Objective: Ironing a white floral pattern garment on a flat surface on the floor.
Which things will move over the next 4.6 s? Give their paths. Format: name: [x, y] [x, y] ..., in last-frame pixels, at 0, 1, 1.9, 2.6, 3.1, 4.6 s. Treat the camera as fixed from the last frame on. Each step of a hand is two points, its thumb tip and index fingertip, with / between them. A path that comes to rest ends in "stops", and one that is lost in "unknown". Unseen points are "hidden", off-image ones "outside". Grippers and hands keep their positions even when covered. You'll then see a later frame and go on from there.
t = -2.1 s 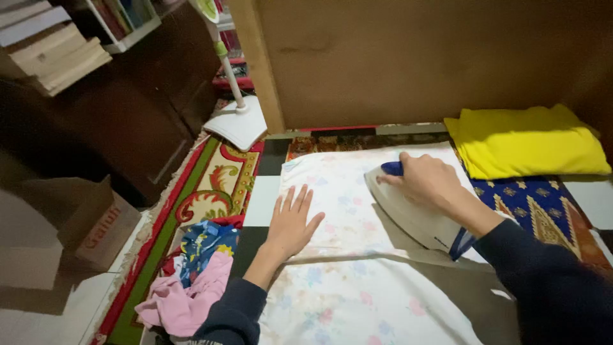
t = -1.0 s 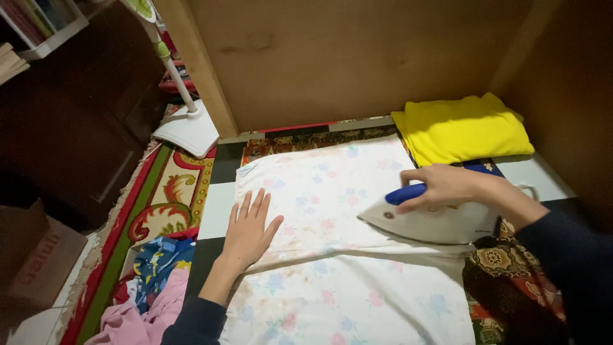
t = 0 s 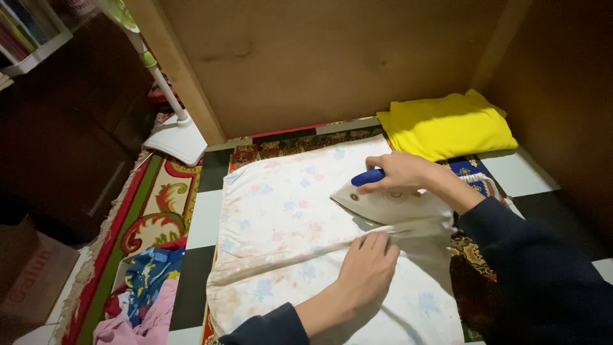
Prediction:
white iron with blue handle: [393, 201] [394, 202] [394, 203] [413, 244] [370, 239] [348, 235]
white floral garment: [326, 247] [325, 248] [324, 249] [320, 254] [321, 263] [313, 260]
left hand: [391, 266]/[392, 255] [396, 296]/[393, 282] [440, 291]/[438, 270] [367, 296]/[374, 281] [257, 288]/[258, 278] [221, 269]/[209, 274]
right hand: [360, 194]/[373, 175] [362, 193]/[375, 175] [362, 196]/[374, 176] [379, 237]/[392, 221] [339, 243]/[347, 225] [309, 232]/[328, 217]

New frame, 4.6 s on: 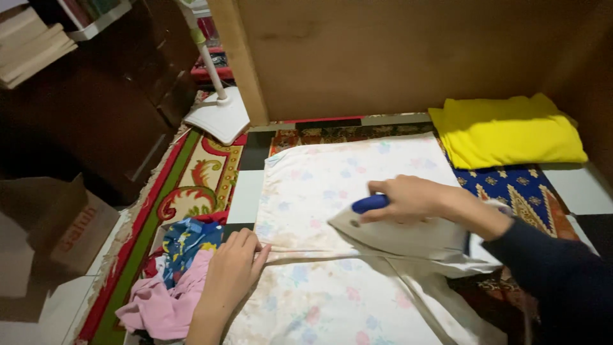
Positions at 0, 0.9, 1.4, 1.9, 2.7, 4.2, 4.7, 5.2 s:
white iron with blue handle: [400, 230] [442, 184] [429, 181] [404, 173] [356, 221] [329, 212] [327, 186] [324, 215]
left hand: [269, 248]/[257, 252] [333, 231]/[318, 199] [328, 229]/[315, 196] [328, 229]/[316, 197] [263, 225]/[271, 194] [260, 220]/[268, 189] stops
right hand: [361, 223]/[378, 210] [410, 153]/[434, 152] [402, 167]/[408, 157] [378, 153]/[389, 134] [327, 216]/[324, 194] [302, 211]/[302, 196] [295, 173]/[307, 151] [295, 218]/[296, 199]

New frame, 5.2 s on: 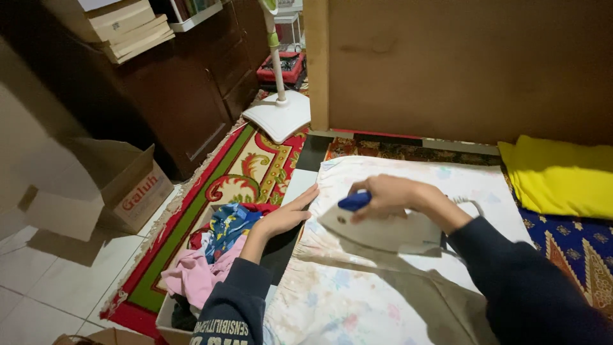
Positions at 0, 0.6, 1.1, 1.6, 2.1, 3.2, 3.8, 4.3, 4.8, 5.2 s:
white iron with blue handle: [381, 225] [411, 251] [395, 249] [418, 251] [365, 202] [382, 187] [485, 191] [457, 232] [436, 258] [563, 315]
left hand: [308, 217]/[319, 190] [309, 217]/[321, 190] [308, 216]/[321, 190] [307, 216]/[319, 191] [309, 214]/[314, 184] [337, 218]/[328, 189] [336, 218]/[328, 189] [332, 215]/[328, 190] stops
right hand: [354, 222]/[353, 204] [384, 251]/[377, 227] [368, 248]/[365, 225] [384, 243]/[385, 221] [339, 186]/[355, 169] [359, 165]/[380, 155] [467, 158]/[497, 156] [427, 220]/[435, 202] [405, 252]/[408, 229] [525, 297]/[535, 275]

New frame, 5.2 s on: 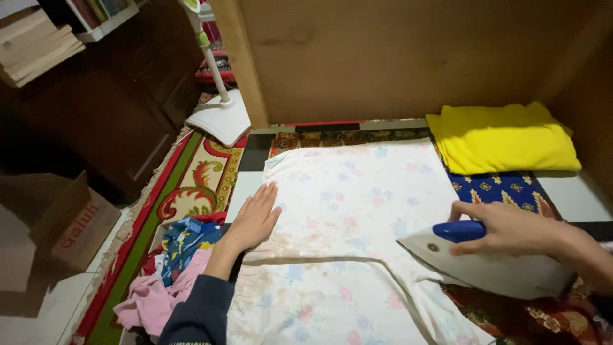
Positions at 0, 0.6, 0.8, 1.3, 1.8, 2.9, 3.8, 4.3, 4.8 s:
white iron with blue handle: [484, 262] [433, 195] [427, 173] [419, 233] [376, 192] [328, 182] [311, 183] [321, 216] [337, 237]
left hand: [277, 211]/[274, 188] [337, 227]/[327, 196] [338, 226]/[327, 196] [336, 224]/[325, 194] [290, 201]/[276, 177] [272, 198]/[270, 180] [266, 195]/[261, 178] [263, 196]/[264, 182] [271, 198]/[261, 178]
right hand: [452, 253]/[460, 231] [404, 169]/[423, 156] [406, 145]/[428, 147] [393, 235]/[384, 214] [344, 175]/[359, 159] [297, 169]/[312, 151] [283, 170]/[301, 155] [293, 220]/[295, 199] [309, 241]/[310, 219]

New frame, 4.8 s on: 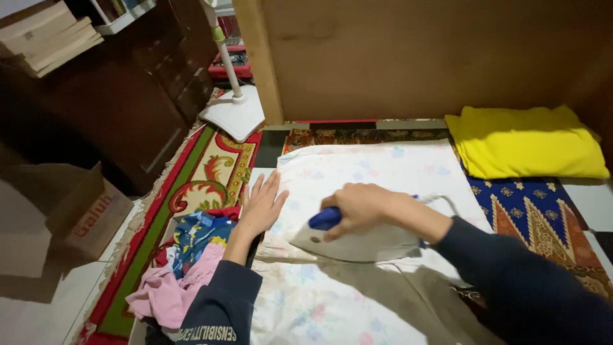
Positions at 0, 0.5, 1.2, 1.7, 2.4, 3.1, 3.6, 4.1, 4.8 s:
white iron with blue handle: [356, 238] [486, 260] [381, 233] [328, 235] [334, 184] [348, 214] [350, 170] [403, 223] [423, 191]
left hand: [286, 195]/[276, 174] [285, 194]/[276, 174] [284, 194]/[275, 174] [283, 194]/[276, 173] [280, 192]/[275, 173] [280, 192]/[274, 173] [280, 192]/[274, 172] [295, 199]/[288, 176] [344, 222]/[336, 194]
right hand: [328, 241]/[328, 218] [445, 253]/[451, 228] [349, 238]/[349, 214] [298, 244]/[300, 219] [304, 170]/[327, 156] [317, 214]/[327, 190] [322, 158]/[336, 134] [369, 219]/[374, 196] [393, 177]/[405, 161]

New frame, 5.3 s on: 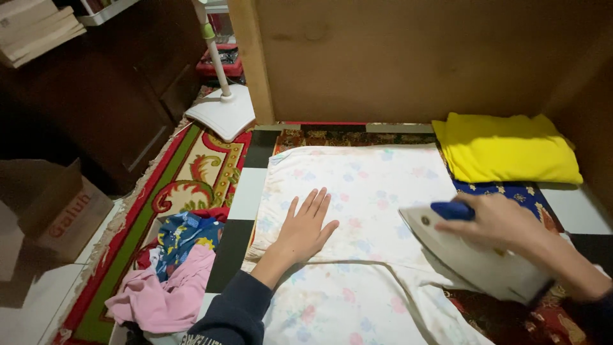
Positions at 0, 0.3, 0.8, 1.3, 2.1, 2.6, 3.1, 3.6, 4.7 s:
white iron with blue handle: [474, 251] [448, 186] [433, 215] [493, 268] [434, 176] [427, 203] [403, 210] [387, 176] [356, 182]
left hand: [334, 222]/[326, 195] [337, 223]/[328, 195] [336, 224]/[328, 195] [337, 223]/[328, 195] [338, 223]/[330, 194] [337, 223]/[328, 194] [335, 222]/[326, 194] [330, 220]/[321, 191] [286, 197]/[275, 176]
right hand: [439, 231]/[454, 213] [423, 158]/[455, 158] [404, 208]/[407, 188] [461, 266]/[460, 236] [412, 148]/[438, 141] [401, 195]/[398, 178] [374, 193]/[385, 179] [360, 157]/[390, 153] [327, 170]/[343, 160]

